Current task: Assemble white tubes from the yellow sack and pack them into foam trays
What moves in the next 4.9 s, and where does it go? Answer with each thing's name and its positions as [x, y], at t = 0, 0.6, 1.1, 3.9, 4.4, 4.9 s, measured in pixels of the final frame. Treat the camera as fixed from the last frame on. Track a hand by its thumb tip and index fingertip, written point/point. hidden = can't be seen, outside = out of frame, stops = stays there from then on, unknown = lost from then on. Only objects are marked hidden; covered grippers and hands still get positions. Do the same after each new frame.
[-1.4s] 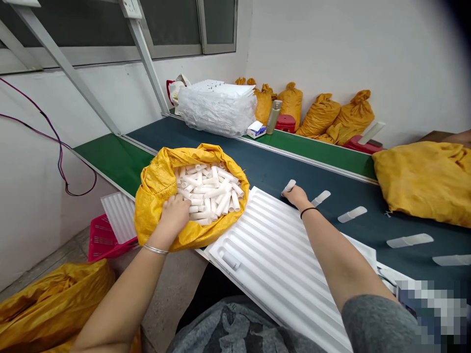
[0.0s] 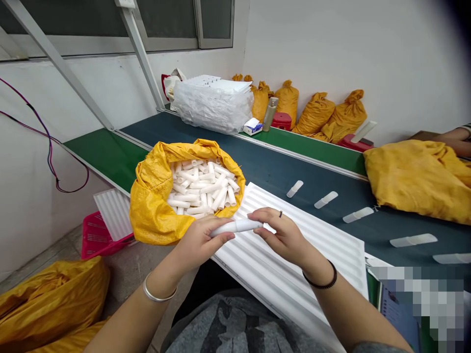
white outer tube: [247, 226] [247, 229] [275, 183] hidden hidden hidden
white inner tube: hidden hidden hidden hidden [241, 214] [284, 257]
left hand: [234, 236]/[237, 227] [238, 243]/[244, 221] [189, 204]/[192, 202] [223, 200]/[226, 193] [241, 211]/[247, 205] [287, 265]/[278, 243]
right hand: [258, 229]/[249, 218] [253, 231]/[245, 225] [269, 190]/[269, 187] outside/[330, 332] outside/[332, 341] [324, 302]/[322, 280]

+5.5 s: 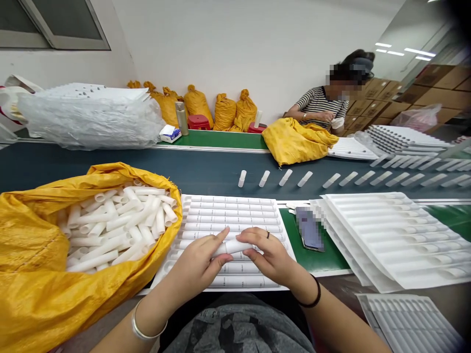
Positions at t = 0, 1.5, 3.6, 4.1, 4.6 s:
white outer tube: [237, 245] [244, 180] stops
white outer tube: hidden [268, 201] [231, 209] [238, 179] [265, 178]
left hand: [227, 256]/[231, 230] [184, 211]/[190, 207] unknown
right hand: [247, 252]/[238, 240] [271, 202]/[268, 198] [226, 214]/[227, 209] [240, 186]/[243, 183] [271, 208]/[268, 204]

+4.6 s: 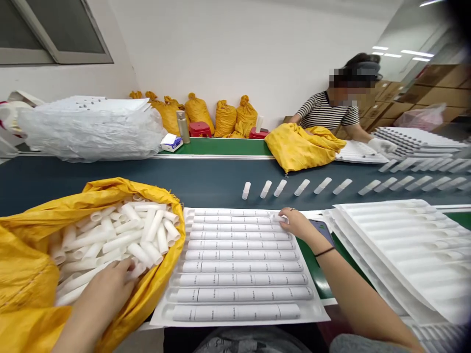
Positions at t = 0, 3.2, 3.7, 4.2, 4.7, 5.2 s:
white outer tube: [282, 219] [253, 187] [249, 198] stops
white outer tube: hidden hidden [283, 226] [259, 243] [253, 255] [220, 269]
white inner tube: hidden hidden hidden hidden [130, 262] [193, 263]
right hand: [282, 222]/[278, 216] [254, 194]/[257, 191] [287, 229]/[284, 225] [266, 244]/[262, 235] [259, 252]/[255, 242] [233, 260]/[227, 247]

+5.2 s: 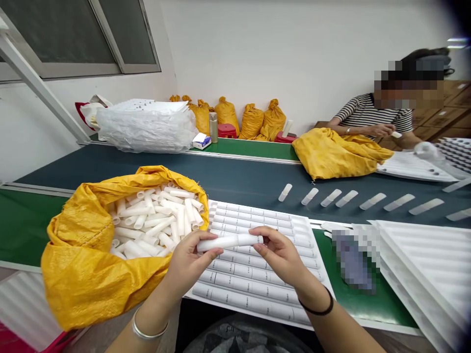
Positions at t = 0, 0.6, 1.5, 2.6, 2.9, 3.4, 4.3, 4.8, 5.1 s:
white outer tube: [249, 239] [244, 237] [260, 194] [281, 189] stops
white outer tube: hidden hidden hidden hidden [258, 225] [250, 235] [242, 235] [243, 238] [240, 246]
white inner tube: hidden hidden hidden [216, 224] [229, 243] hidden hidden hidden hidden
left hand: [221, 248]/[218, 239] [226, 255]/[236, 242] [200, 233]/[198, 215] [220, 227]/[213, 215] [234, 247]/[231, 239] [234, 250]/[240, 236] [228, 254]/[236, 241] [229, 255]/[235, 242] [237, 268]/[237, 234]
right hand: [254, 246]/[249, 234] [251, 243]/[246, 241] [260, 204]/[261, 201] [267, 227]/[262, 218] [260, 246]/[254, 235] [258, 241]/[250, 237] [252, 247]/[250, 248] [247, 256]/[244, 232] [246, 265]/[238, 253]

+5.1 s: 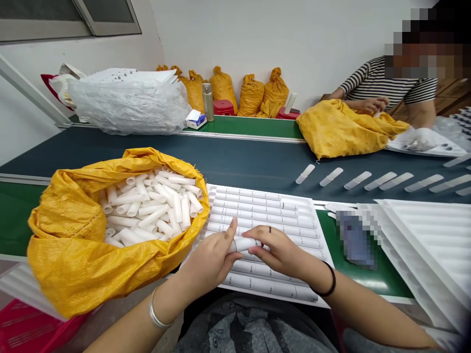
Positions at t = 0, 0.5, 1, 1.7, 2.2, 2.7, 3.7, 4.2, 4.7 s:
white outer tube: [245, 243] [280, 173] [331, 180] stops
white outer tube: hidden hidden [280, 197] [240, 225] [238, 225] [238, 230] [249, 230] [257, 230] [249, 235]
white inner tube: hidden hidden [203, 214] [222, 227] hidden hidden [221, 266] [227, 233] [228, 237]
left hand: [239, 255]/[238, 221] [161, 214]/[159, 215] [203, 217]/[203, 208] [227, 235]/[228, 216] [224, 232]/[228, 218] [225, 238]/[229, 224] [232, 270]/[230, 277] [233, 242]/[236, 232] [234, 245]/[235, 236]
right hand: [248, 252]/[240, 239] [272, 178]/[275, 176] [280, 199]/[276, 196] [252, 227]/[241, 217] [251, 219]/[244, 218] [249, 236]/[240, 221] unknown

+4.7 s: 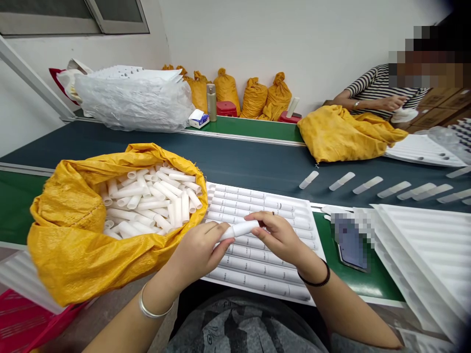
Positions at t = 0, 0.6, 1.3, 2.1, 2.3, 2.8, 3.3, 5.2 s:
white outer tube: [244, 227] [238, 226] [237, 228] [260, 186] [280, 173] [288, 175] stops
white outer tube: hidden hidden hidden hidden hidden [291, 205] [256, 219] [279, 176]
white inner tube: hidden hidden hidden hidden hidden [198, 214] [221, 224] hidden
left hand: [230, 240]/[232, 232] [228, 236]/[227, 229] [229, 240]/[230, 232] [186, 214]/[189, 203] [153, 210]/[158, 204] [199, 221]/[199, 210] [226, 229]/[219, 221] [163, 206]/[175, 179]
right hand: [252, 229]/[245, 221] [242, 218]/[242, 230] [243, 228]/[238, 223] [262, 191]/[261, 187] [276, 181]/[280, 179] [293, 208]/[291, 204] [256, 230]/[252, 218] [263, 197]/[258, 194]

